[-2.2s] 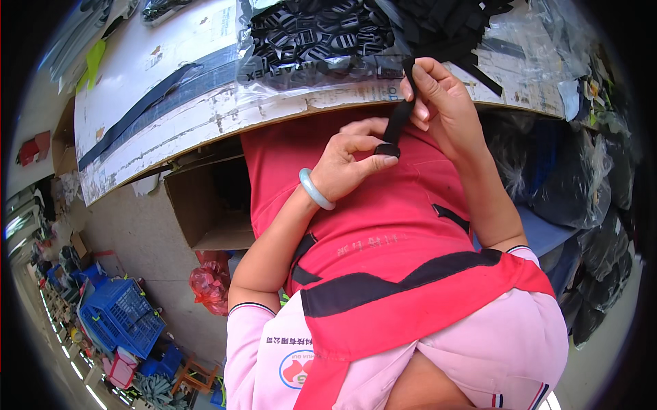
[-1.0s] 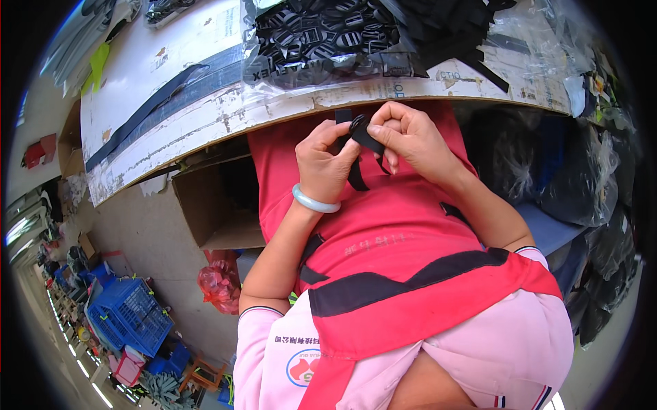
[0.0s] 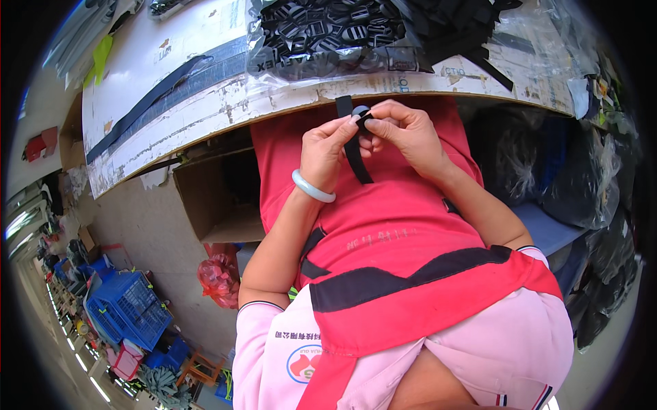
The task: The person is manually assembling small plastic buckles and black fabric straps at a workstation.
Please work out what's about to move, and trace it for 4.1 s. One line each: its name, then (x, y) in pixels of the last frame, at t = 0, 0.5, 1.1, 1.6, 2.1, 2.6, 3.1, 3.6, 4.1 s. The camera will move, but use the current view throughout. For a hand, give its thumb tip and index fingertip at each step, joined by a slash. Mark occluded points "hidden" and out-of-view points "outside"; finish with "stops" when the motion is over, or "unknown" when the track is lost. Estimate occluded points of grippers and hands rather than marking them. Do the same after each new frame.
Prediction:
black fabric strap: (364, 121) (372, 145) (368, 149) (366, 163) (361, 164) (367, 175) (370, 185) (367, 154) hidden
black plastic buckle: (360, 114) (362, 120) (364, 134) (364, 145) (362, 153) (368, 161) (374, 172) (370, 175) hidden
black fabric strap: (354, 156) (336, 109) (327, 121) (320, 134) (318, 140) (325, 154) (337, 164) (328, 157) (253, 182)
left hand: (354, 121)/(363, 115) (355, 127)/(353, 117) (356, 144)/(355, 131) (353, 154)/(354, 142) (351, 156)/(351, 146) (354, 166)/(358, 157) (357, 174)/(364, 166) (351, 178)/(357, 170) (264, 202)/(276, 194)
right hand: (373, 121)/(367, 117) (375, 132)/(382, 141) (374, 138)/(378, 142) (379, 130)/(376, 136) (373, 163)/(374, 167) (373, 152)/(371, 151) (375, 166)/(379, 166) (369, 134)/(372, 135) (337, 161)/(330, 159)

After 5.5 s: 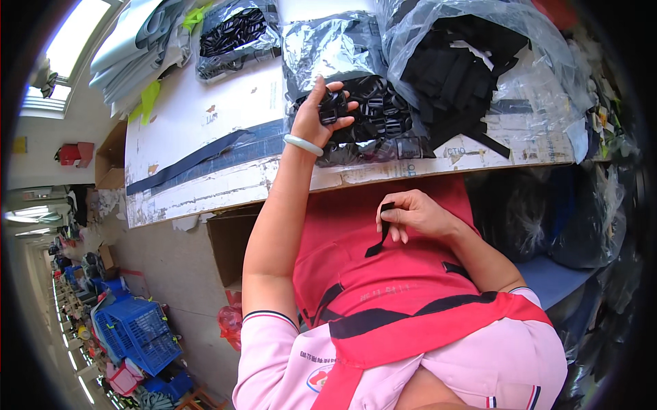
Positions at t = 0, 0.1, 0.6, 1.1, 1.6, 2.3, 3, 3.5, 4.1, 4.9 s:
black fabric strap: (384, 230) (388, 228) (395, 215) (402, 211) (394, 222) (385, 212) (380, 217) (310, 248) hidden hidden
handful of black plastic buckles: (332, 107) (331, 110) (375, 217) (364, 223) (359, 219) (351, 212) hidden hidden (344, 239) (353, 239)
black plastic buckle: hidden hidden hidden (379, 198) (382, 195) (375, 195) (380, 226) (302, 261) hidden hidden
left hand: (323, 82)/(339, 88) (319, 84)/(341, 95) (368, 180)/(385, 213) (378, 204)/(381, 207) (375, 205)/(374, 193) (370, 199)/(373, 193) (371, 229)/(374, 222) (293, 262)/(296, 252) (357, 230)/(360, 212) (374, 231)/(378, 219)
right hand: (384, 214)/(381, 222) (387, 207)/(385, 215) (385, 197)/(386, 200) (389, 193)/(393, 197) (391, 187)/(386, 190) (389, 207)/(394, 209) (388, 201)/(387, 202) (366, 227)/(366, 227) (360, 230)/(360, 234) (381, 226)/(381, 230)

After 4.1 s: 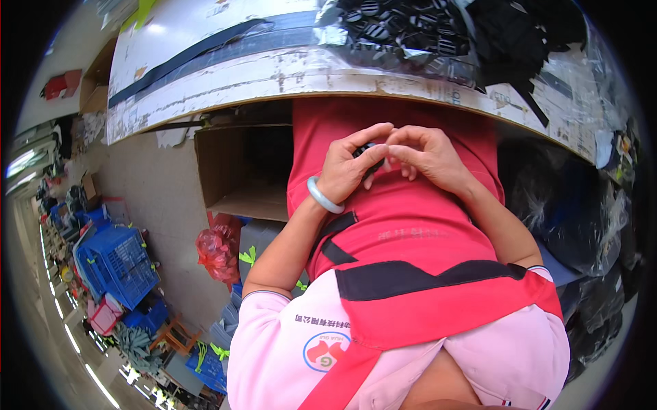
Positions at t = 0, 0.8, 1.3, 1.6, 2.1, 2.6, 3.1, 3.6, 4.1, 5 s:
handful of black plastic buckles: (368, 156) (377, 159) (383, 160) (386, 160) (404, 165) (401, 150) (392, 137) (394, 140) (395, 143) hidden
black fabric strap: (534, 106) (534, 106) (526, 108) (528, 114) (470, 165) (455, 133) (438, 161) (423, 130) (424, 133) (414, 133)
black plastic buckle: hidden (402, 156) (396, 140) (402, 138) (432, 149) (421, 124) (421, 120) (421, 122) (410, 115) (416, 130)
left hand: (387, 147)/(391, 129) (403, 155)/(410, 142) (394, 138)/(398, 148) (396, 133)/(401, 148) (427, 154)/(430, 152) (420, 133)/(422, 131) (416, 133)/(416, 122) (409, 130)/(414, 116) (407, 117)/(409, 116) (408, 139)/(413, 127)
right hand: (391, 149)/(389, 154) (414, 151)/(411, 156) (538, 124)/(545, 126) (536, 133)/(540, 139) (504, 162)/(505, 154) (456, 120)/(447, 121) (437, 127)/(429, 136) (436, 118)/(425, 116) (436, 128)/(435, 128) (431, 132)/(420, 124)

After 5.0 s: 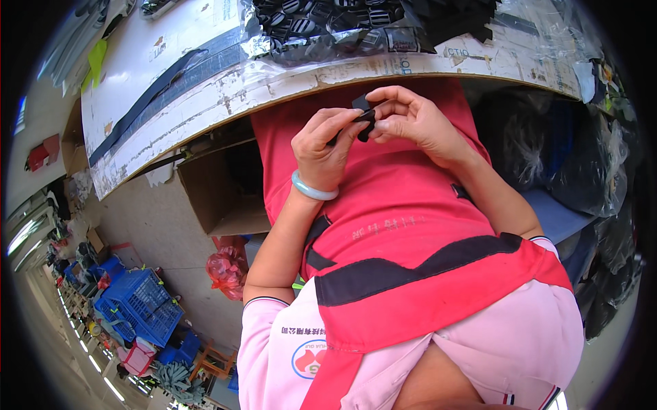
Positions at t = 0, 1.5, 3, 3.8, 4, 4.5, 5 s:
handful of black plastic buckles: hidden hidden (340, 150) (354, 139) hidden hidden hidden
black fabric strap: (364, 119) (345, 139) hidden hidden hidden hidden hidden
black plastic buckle: (365, 115) (342, 159) hidden hidden hidden hidden hidden
black fabric strap: hidden hidden hidden (468, 94) (413, 147) (411, 135) (405, 136)
black plastic buckle: hidden hidden (349, 122) (368, 103) (370, 99) (369, 99) (371, 105)
left hand: (361, 127)/(361, 113) (329, 165)/(331, 156) (339, 124)/(350, 120) (365, 108)/(371, 114) (369, 109)/(372, 109) (367, 114)/(364, 106) (369, 119)/(368, 108)
right hand: (381, 112)/(369, 107) (355, 124)/(353, 123) (445, 55)/(445, 36) (456, 57)/(453, 48) (392, 112)/(392, 121) (388, 97)/(383, 110) (385, 94)/(377, 100)

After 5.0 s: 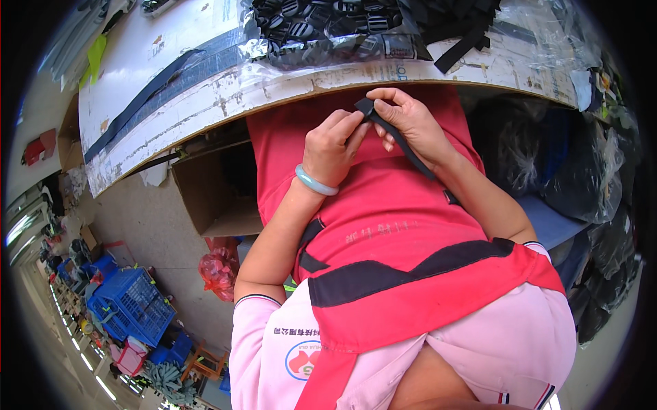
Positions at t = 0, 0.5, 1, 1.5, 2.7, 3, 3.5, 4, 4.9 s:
black fabric strap: (399, 141) (377, 120) (369, 117) (374, 134) hidden hidden hidden hidden hidden
black plastic buckle: (366, 111) (362, 106) (364, 106) (375, 136) hidden hidden hidden hidden hidden
black fabric strap: (457, 52) (457, 52) (457, 52) (457, 52) (457, 52) (460, 52) (371, 116) (365, 131) (363, 137)
black plastic buckle: hidden hidden hidden hidden (338, 130) (345, 144) (355, 130) (348, 111) (357, 115)
left hand: (364, 124)/(363, 113) (353, 110)/(362, 108) (359, 119)/(359, 105) (361, 141)/(369, 133) (346, 141)/(344, 114) (352, 149)/(352, 148) (359, 134)/(354, 129) (348, 122)/(347, 110) (352, 128)/(350, 116)
right hand: (381, 100)/(372, 106) (383, 122)/(379, 114) (375, 108)/(375, 109) (382, 112)/(378, 113) (363, 124)/(364, 129) (449, 84)/(451, 59) (382, 116)/(373, 104) (365, 117)/(365, 126) (363, 106)/(356, 101)

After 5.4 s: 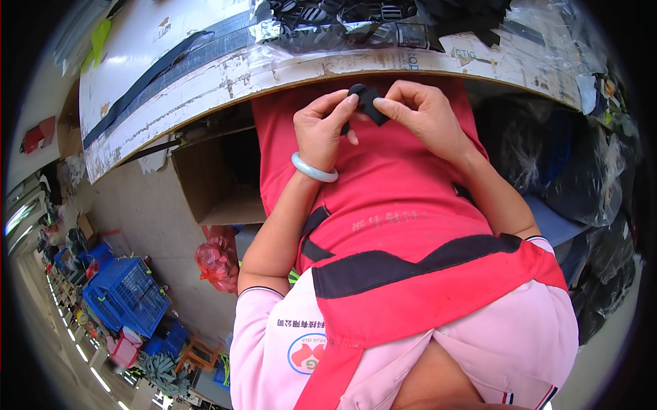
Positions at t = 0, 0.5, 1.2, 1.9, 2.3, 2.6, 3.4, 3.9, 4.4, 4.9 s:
black fabric strap: (374, 108) (371, 120) (311, 165) hidden hidden hidden hidden hidden hidden hidden
black plastic buckle: (358, 94) (370, 110) (290, 179) hidden hidden hidden hidden hidden hidden hidden
black fabric strap: hidden hidden hidden (467, 50) (397, 80) (358, 115) (386, 116) (385, 124) (387, 129) (374, 115)
black plastic buckle: hidden hidden hidden (267, 130) (346, 117) (355, 121) (346, 103) (357, 97) (356, 104) (362, 100)
left hand: (354, 99)/(357, 94) (362, 119)/(365, 107) (279, 177)/(284, 168) (272, 135)/(268, 113) (337, 105)/(347, 98) (343, 111)/(355, 103) (347, 106)/(349, 97) (356, 112)/(353, 98) (347, 104)/(355, 104) (355, 107)/(355, 95)
right hand: (383, 105)/(388, 112) (381, 99)/(378, 107) (403, 81)/(401, 78) (461, 61)/(462, 54) (415, 87)/(401, 73) (371, 123)/(360, 110) (373, 95)/(373, 100) (368, 94)/(364, 105) (370, 97)/(362, 94) (372, 107)/(378, 106)

